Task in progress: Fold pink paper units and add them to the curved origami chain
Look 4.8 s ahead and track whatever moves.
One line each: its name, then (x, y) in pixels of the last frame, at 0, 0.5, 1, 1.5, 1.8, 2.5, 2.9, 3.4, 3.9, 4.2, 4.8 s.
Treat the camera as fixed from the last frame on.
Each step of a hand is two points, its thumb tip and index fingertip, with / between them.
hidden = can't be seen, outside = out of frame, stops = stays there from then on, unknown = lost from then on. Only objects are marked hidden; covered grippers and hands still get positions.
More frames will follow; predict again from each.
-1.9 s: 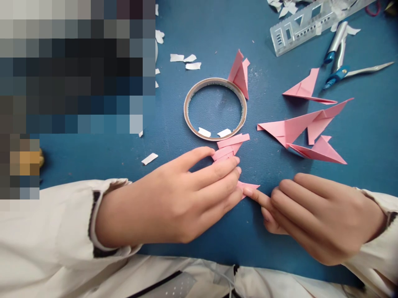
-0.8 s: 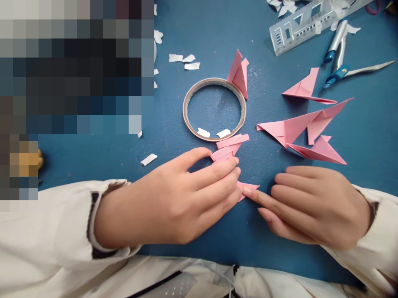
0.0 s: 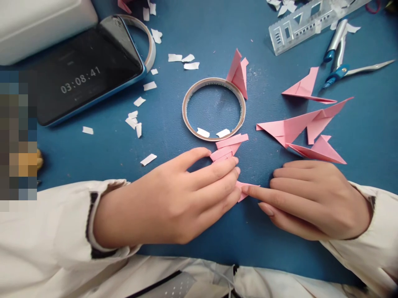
left hand: (222, 205)/(239, 192) (223, 207)/(239, 194) (222, 206)/(238, 192) (222, 203)/(238, 191) (224, 205)/(244, 194) (227, 207)/(241, 195) (223, 206)/(242, 192) (223, 206)/(244, 187) (223, 204)/(247, 186) (225, 203)/(246, 187) (223, 204)/(242, 191)
right hand: (262, 202)/(246, 190) (260, 206)/(250, 193) (266, 198)/(249, 191) (268, 199)/(252, 194) (267, 200)/(254, 196) (268, 198)/(246, 186) (270, 195)/(247, 183) (271, 196)/(249, 183) (282, 192)/(255, 179) (271, 209)/(251, 192) (264, 216)/(251, 194)

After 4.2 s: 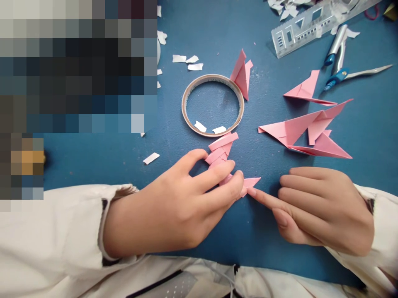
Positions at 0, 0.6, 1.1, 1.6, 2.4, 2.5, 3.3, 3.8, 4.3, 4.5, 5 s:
left hand: (226, 204)/(247, 189) (224, 205)/(243, 192) (220, 205)/(240, 193) stops
right hand: (272, 210)/(252, 193) (265, 217)/(252, 195) (267, 219)/(250, 196) (266, 220)/(248, 196) (265, 220)/(246, 198) (264, 222)/(244, 198) (270, 223)/(245, 197) (266, 221)/(246, 200) (265, 222)/(245, 202) (266, 221)/(246, 202) (271, 218)/(249, 198)

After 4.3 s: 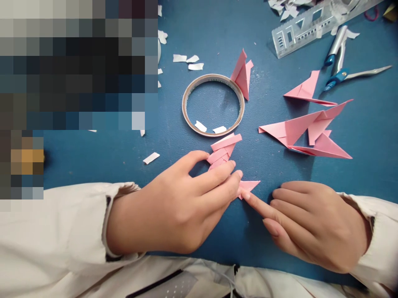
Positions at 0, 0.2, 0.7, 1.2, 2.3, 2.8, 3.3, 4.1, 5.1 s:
left hand: (221, 205)/(237, 192) (222, 205)/(238, 192) (222, 205)/(239, 191) (224, 204)/(238, 192) (225, 205)/(237, 191) (227, 204)/(236, 192) (229, 204)/(237, 192) (231, 203)/(240, 191) (228, 202)/(237, 193)
right hand: (265, 221)/(245, 201) (266, 220)/(246, 201) (271, 217)/(249, 197) (277, 222)/(257, 205) (268, 211)/(263, 213) (269, 197)/(262, 194) (289, 210)/(271, 208) (302, 166)/(282, 165) (289, 206)/(298, 223)

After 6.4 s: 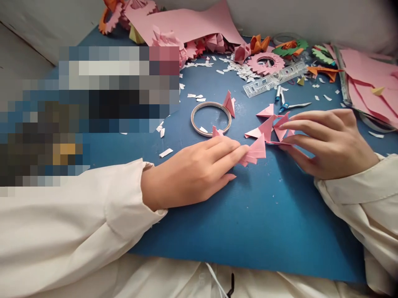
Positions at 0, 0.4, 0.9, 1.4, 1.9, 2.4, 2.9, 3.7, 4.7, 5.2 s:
curved pink origami chain: (248, 153) (234, 164) (230, 169) (233, 178) (235, 178) (233, 175) (234, 177) stops
folded pink paper unit: (285, 142) (271, 151) (263, 160) (261, 170) (262, 173) (262, 178) (261, 175) (260, 171) (256, 170) (255, 169)
left hand: (235, 177)/(247, 156) (231, 173)/(234, 166) (233, 173)/(227, 170) (233, 185)/(231, 180) (236, 188)/(229, 182) (234, 189)/(229, 185) (237, 186)/(230, 182) (235, 190)/(228, 180) (236, 186)/(232, 179) (237, 190)/(233, 177)
right hand: (283, 145)/(284, 144) (254, 161)/(256, 160) (253, 165)/(280, 183) (251, 174)/(280, 186) (254, 182)/(282, 189) (243, 185)/(276, 196) (245, 178)/(255, 193) (250, 176)/(261, 189) (246, 174)/(253, 188) (245, 172)/(253, 187)

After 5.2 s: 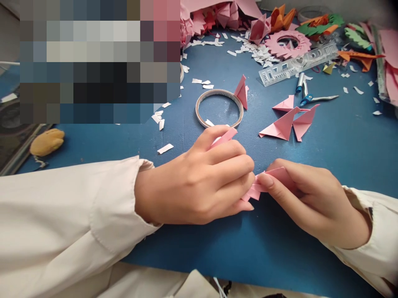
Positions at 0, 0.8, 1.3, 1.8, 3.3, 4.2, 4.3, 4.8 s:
curved pink origami chain: (246, 185) (251, 190) (256, 196) (251, 190) (233, 184) (237, 189) (237, 189) (242, 184)
folded pink paper unit: (275, 176) (279, 174) (295, 211) (289, 217) (266, 197) (265, 194) (265, 194) (278, 185)
left hand: (249, 199)/(244, 183) (255, 203)/(246, 185) (277, 223)/(246, 190) (276, 204)/(260, 223) (262, 188)/(247, 213) (270, 189)/(241, 222) (269, 188)/(240, 222) (269, 184)/(258, 214)
right hand: (261, 177)/(269, 196) (263, 178)/(274, 195) (294, 188)/(265, 152) (296, 215)/(273, 218) (264, 190)/(278, 202) (264, 189)/(272, 205) (262, 190)/(274, 204) (264, 193)/(263, 207)

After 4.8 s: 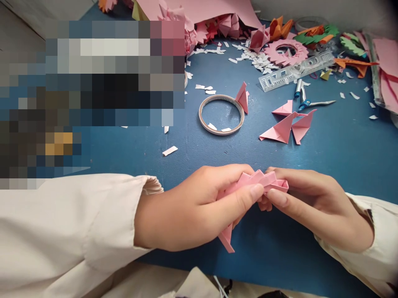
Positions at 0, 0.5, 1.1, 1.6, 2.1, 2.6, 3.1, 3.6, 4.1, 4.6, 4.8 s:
curved pink origami chain: (243, 185) (242, 186) (243, 185) (243, 186) (240, 191) (241, 163) (234, 168) stops
folded pink paper unit: (277, 186) (275, 195) (277, 186) (276, 194) (275, 202) (271, 173) (262, 170) stops
thin roll of double-sided tape: (221, 115) (221, 115) (221, 115) (221, 115) (221, 115) (221, 115) (239, 122) (240, 128) (241, 134) (241, 141) (244, 147)
left hand: (268, 185)/(258, 213) (268, 184)/(253, 220) (269, 188)/(245, 218) (266, 191)/(253, 224) (259, 205)/(247, 224) (252, 163)/(257, 153) (235, 151)/(238, 150) (238, 159)/(239, 164) (244, 164)/(243, 166) (245, 173)/(243, 174) (246, 188)/(248, 181)
right hand: (263, 193)/(263, 207) (268, 189)/(271, 212) (263, 193)/(270, 214) (265, 191)/(267, 215) (264, 199)/(275, 221) (269, 168)/(284, 190) (263, 160)/(266, 151) (267, 174)/(255, 152) (273, 194)/(260, 177) (272, 188)/(260, 180) (273, 193)/(262, 187)

